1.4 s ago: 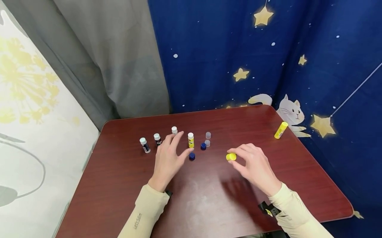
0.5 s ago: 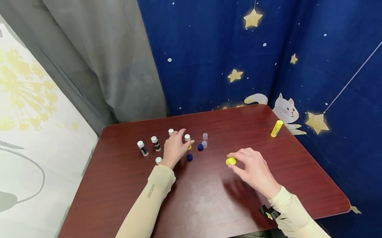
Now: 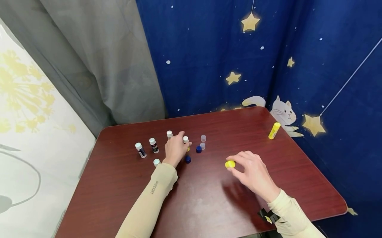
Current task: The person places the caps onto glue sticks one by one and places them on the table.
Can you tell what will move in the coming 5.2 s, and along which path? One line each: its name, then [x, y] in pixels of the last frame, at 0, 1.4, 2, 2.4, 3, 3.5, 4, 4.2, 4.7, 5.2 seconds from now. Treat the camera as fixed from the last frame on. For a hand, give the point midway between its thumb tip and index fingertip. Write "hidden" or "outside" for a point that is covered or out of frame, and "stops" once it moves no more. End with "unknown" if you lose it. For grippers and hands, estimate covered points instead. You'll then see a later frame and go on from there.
yellow glue stick: [186, 143] [187, 142] [188, 143] [187, 139] [183, 136] [181, 140] [179, 148] [178, 149] [180, 152] [180, 153]
yellow cap: [230, 164] [230, 166] [230, 167] [230, 167] [228, 165] [224, 159] [218, 151] [215, 149] [208, 145] [197, 146]
left hand: [185, 138] [186, 142] [187, 143] [187, 141] [185, 134] [182, 138] [177, 147] [176, 149] [178, 151] [179, 152]
right hand: [224, 166] [224, 168] [224, 168] [223, 169] [222, 167] [217, 161] [212, 153] [209, 151] [202, 147] [191, 147]

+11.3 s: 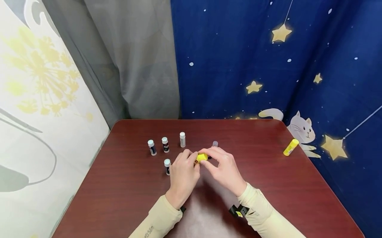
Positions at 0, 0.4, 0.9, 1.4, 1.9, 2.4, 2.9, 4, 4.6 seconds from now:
yellow glue stick: [197, 160] [194, 160] [195, 156] [208, 144] [229, 136] [250, 131] [267, 134] [278, 144] [279, 145]
yellow cap: [202, 157] [201, 157] [204, 153] [220, 141] [240, 134] [260, 129] [276, 131] [284, 139] [285, 141]
right hand: [196, 158] [196, 158] [198, 154] [215, 142] [235, 134] [256, 129] [271, 131] [280, 141] [281, 142]

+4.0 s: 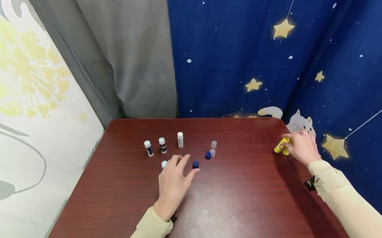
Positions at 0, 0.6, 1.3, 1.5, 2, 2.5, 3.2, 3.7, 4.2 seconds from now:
left hand: [192, 163] [190, 164] [190, 163] [189, 164] [186, 163] [181, 162] [173, 162] [174, 161] [177, 163]
right hand: [281, 141] [281, 142] [282, 142] [281, 141] [277, 139] [264, 139] [246, 144] [233, 152] [221, 161]

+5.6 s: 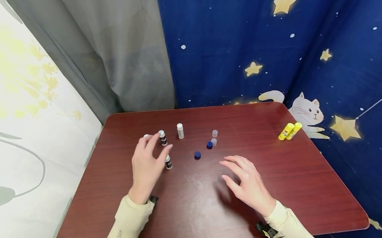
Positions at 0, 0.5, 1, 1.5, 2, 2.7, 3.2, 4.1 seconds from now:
dark-labeled glue stick: [147, 138] [147, 138] [147, 138] [147, 145] [147, 145] [143, 141] [139, 134] [166, 149]
left hand: [162, 140] [142, 128] [145, 136] [148, 143] [148, 144] [144, 139] [141, 130] [163, 138]
right hand: [219, 170] [221, 172] [221, 176] [223, 177] [224, 179] [225, 177] stops

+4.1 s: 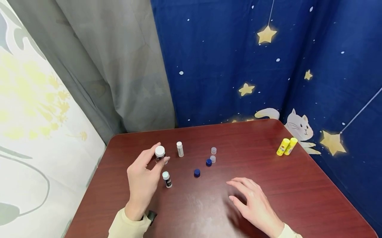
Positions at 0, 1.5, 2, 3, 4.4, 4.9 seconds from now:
dark-labeled glue stick: [159, 155] [171, 180] [170, 179] [173, 164] [176, 152] [174, 149]
blue cap: [197, 173] [197, 173] [197, 173] [197, 166] [224, 146] [223, 143]
left hand: [161, 152] [174, 179] [175, 178] [176, 162] [176, 151] [175, 148]
right hand: [225, 191] [214, 165] [195, 166] [192, 168] [218, 147] [218, 143]

